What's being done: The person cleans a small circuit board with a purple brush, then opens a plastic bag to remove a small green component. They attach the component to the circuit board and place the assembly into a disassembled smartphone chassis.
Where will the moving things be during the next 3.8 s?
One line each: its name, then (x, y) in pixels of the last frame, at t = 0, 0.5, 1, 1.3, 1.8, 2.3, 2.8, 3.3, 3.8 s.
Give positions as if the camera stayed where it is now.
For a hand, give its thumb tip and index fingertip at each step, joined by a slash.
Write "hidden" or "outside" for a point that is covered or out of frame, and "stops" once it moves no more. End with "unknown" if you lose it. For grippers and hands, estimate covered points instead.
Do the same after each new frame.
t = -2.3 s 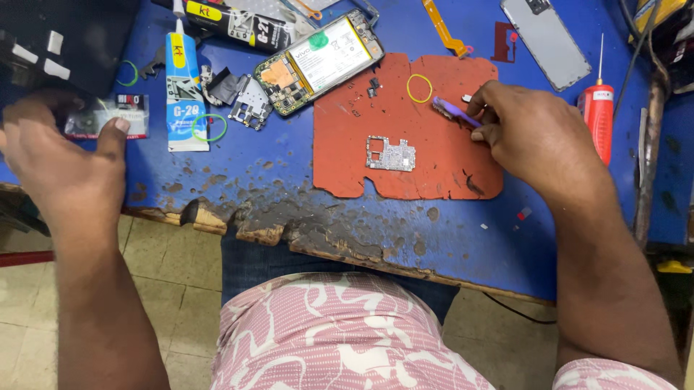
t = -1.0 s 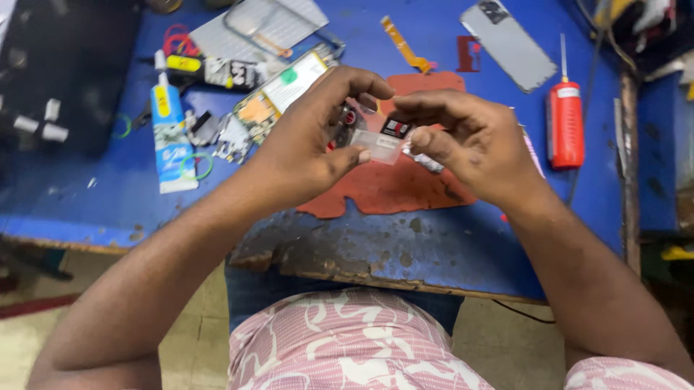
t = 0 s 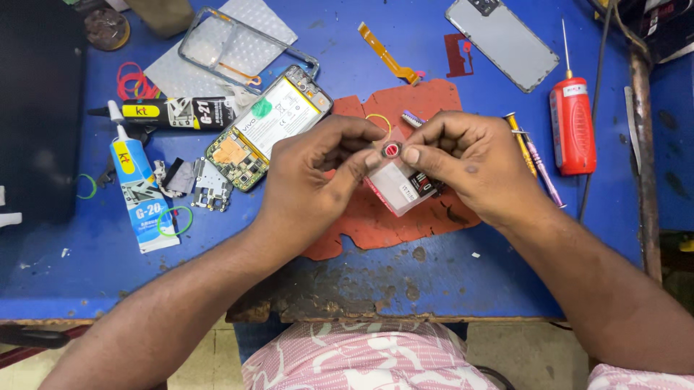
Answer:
clear plastic bag with label: (399, 179) (394, 189) (382, 186) (381, 187) (383, 127) (387, 133) (380, 130) (392, 166) (391, 166)
left hand: (376, 155)/(378, 135) (376, 157)/(379, 159) (368, 149)/(368, 154) (351, 125)/(349, 121) (358, 134)/(342, 95) (383, 164)/(382, 161) (369, 150)/(365, 132) (375, 157)/(369, 136) (382, 168)/(365, 144)
right hand: (413, 155)/(410, 155) (399, 164)/(399, 155) (388, 203)/(388, 197) (408, 175)/(415, 181) (407, 158)/(416, 145) (401, 171)/(404, 162) (403, 160)/(406, 144) (400, 165)/(398, 149) (405, 172)/(401, 157)

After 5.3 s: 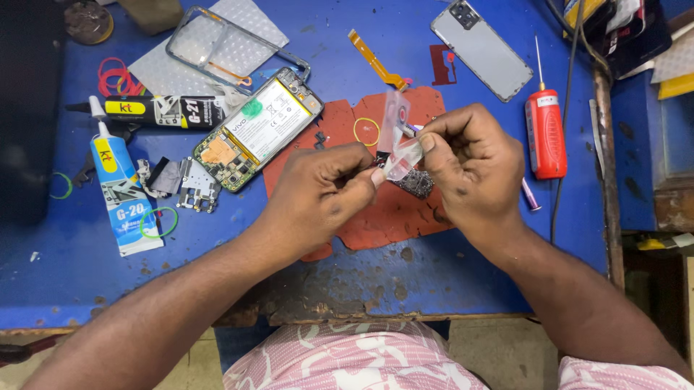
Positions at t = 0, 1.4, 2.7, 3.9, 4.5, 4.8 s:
clear plastic bag with label: (398, 139) (362, 148) (381, 154) (378, 162) (376, 139) (369, 149)
left hand: (379, 176)/(362, 190) (370, 172)/(357, 173) (353, 157)/(345, 164) (354, 148)/(348, 143) (347, 124)/(364, 134) (360, 134)/(370, 145)
right hand: (425, 134)/(429, 135) (382, 176)/(397, 177) (402, 152)/(411, 164) (401, 145)/(406, 161) (417, 129)/(434, 116) (386, 163)/(385, 145)

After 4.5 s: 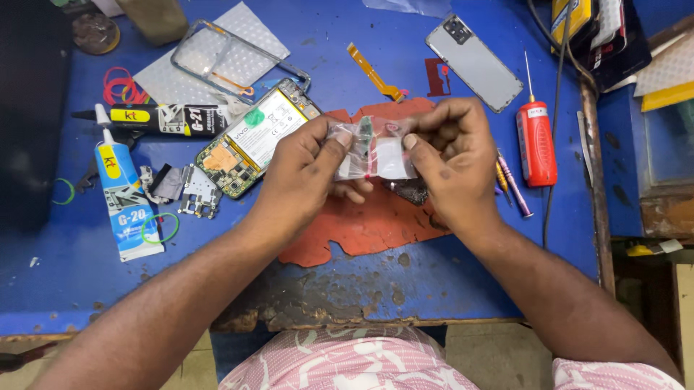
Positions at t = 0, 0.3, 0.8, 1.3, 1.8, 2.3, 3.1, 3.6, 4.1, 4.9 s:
clear plastic bag with label: (373, 149) (367, 158) (347, 140) (350, 118) stops
small green circuit component: (364, 132) (377, 145) (426, 126) (421, 122) (423, 132) (446, 98) (395, 139) (403, 145) (396, 137) (382, 149)
left hand: (346, 135)/(361, 144) (358, 144)/(367, 155) (329, 126)/(321, 103) (304, 111)/(318, 105) (241, 49)/(240, 72) (241, 64)/(238, 58) (307, 157)/(304, 142) (311, 162)/(306, 147) (323, 136)/(314, 130) (355, 159)/(357, 149)
right hand: (412, 140)/(428, 128) (383, 172)/(381, 155) (412, 140)/(427, 132) (420, 135)/(436, 131) (423, 144)/(428, 126) (439, 112)/(438, 81) (397, 148)/(399, 125) (400, 151)/(407, 142) (403, 147)/(405, 136) (402, 158)/(402, 139)

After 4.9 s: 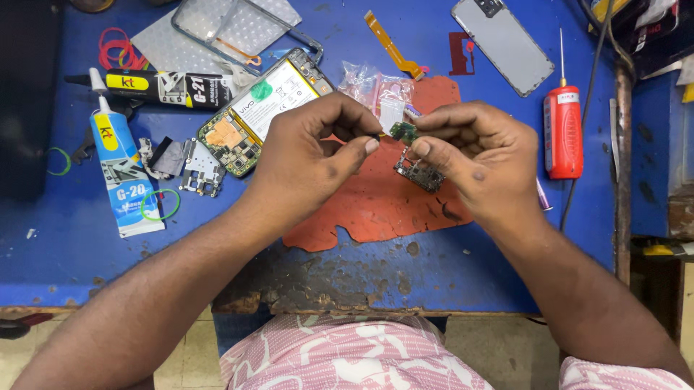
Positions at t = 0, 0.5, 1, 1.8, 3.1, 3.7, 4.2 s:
small green circuit component: (402, 132) (388, 138) (388, 140) (388, 142) hidden (385, 144) (398, 139)
left hand: (372, 143)/(375, 130) (374, 152)/(377, 121) (377, 157)/(379, 111) (367, 147)/(369, 105) (380, 150)/(363, 89) (366, 135)/(350, 89) (370, 133)/(383, 117)
right hand: (424, 143)/(426, 122) (412, 149)/(414, 134) (409, 152)/(411, 137) (410, 152)/(412, 137) (393, 167)/(395, 150) (407, 159)/(409, 133) (428, 141)/(429, 134)

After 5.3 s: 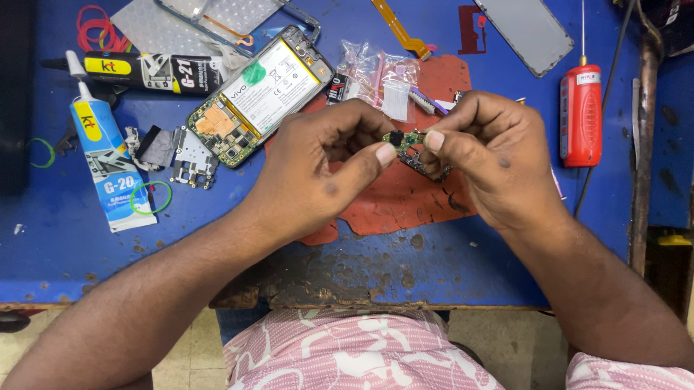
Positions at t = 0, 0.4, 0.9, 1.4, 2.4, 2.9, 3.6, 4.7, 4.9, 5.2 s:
small green circuit component: (403, 139) (402, 141) (407, 126) (424, 130) (420, 124) (408, 130) (409, 126) (398, 127) stops
left hand: (388, 152)/(391, 141) (388, 145)/(382, 153) (377, 118)/(375, 113) (318, 113)/(324, 107) (365, 94)/(365, 87) (377, 118)/(385, 111) (378, 115)/(379, 117) (382, 117)/(380, 119) (378, 115)/(384, 118) (380, 120)/(388, 119)
right hand: (435, 133)/(439, 140) (424, 143)/(421, 131) (438, 123)/(443, 108) (451, 113)/(450, 102) (437, 107)/(424, 87) (417, 137)/(419, 117) (418, 141)/(423, 109) (409, 142)/(416, 121) stops

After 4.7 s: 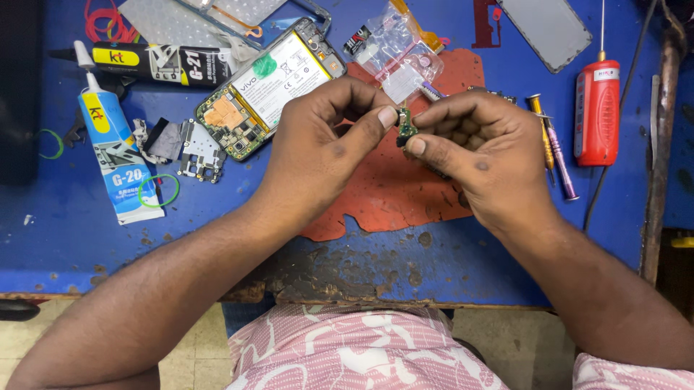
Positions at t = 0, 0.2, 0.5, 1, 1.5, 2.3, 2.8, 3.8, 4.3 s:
small green circuit component: (406, 126) (407, 122) (406, 123) (403, 128) (404, 125) (418, 138) (419, 149) (436, 95) (438, 92)
open smartphone chassis with battery: (271, 89) (271, 89) (271, 89) (271, 89) (271, 89) (271, 89) (271, 89) (279, 73) (287, 82)
left hand: (389, 115)/(387, 117) (385, 113)/(391, 116) (387, 118)/(396, 117) (391, 127)/(399, 114) (397, 130)/(400, 117) (389, 111)/(409, 92) (405, 152)/(411, 141) (311, 97)/(285, 1) (304, 94)/(286, 24)
right hand: (417, 141)/(424, 119) (419, 137)/(425, 116) (416, 137)/(422, 118) (413, 142)/(420, 124) (414, 144)/(417, 127) (437, 142)/(451, 117) (443, 149)/(433, 121) (452, 103)/(452, 81) (454, 106)/(451, 74)

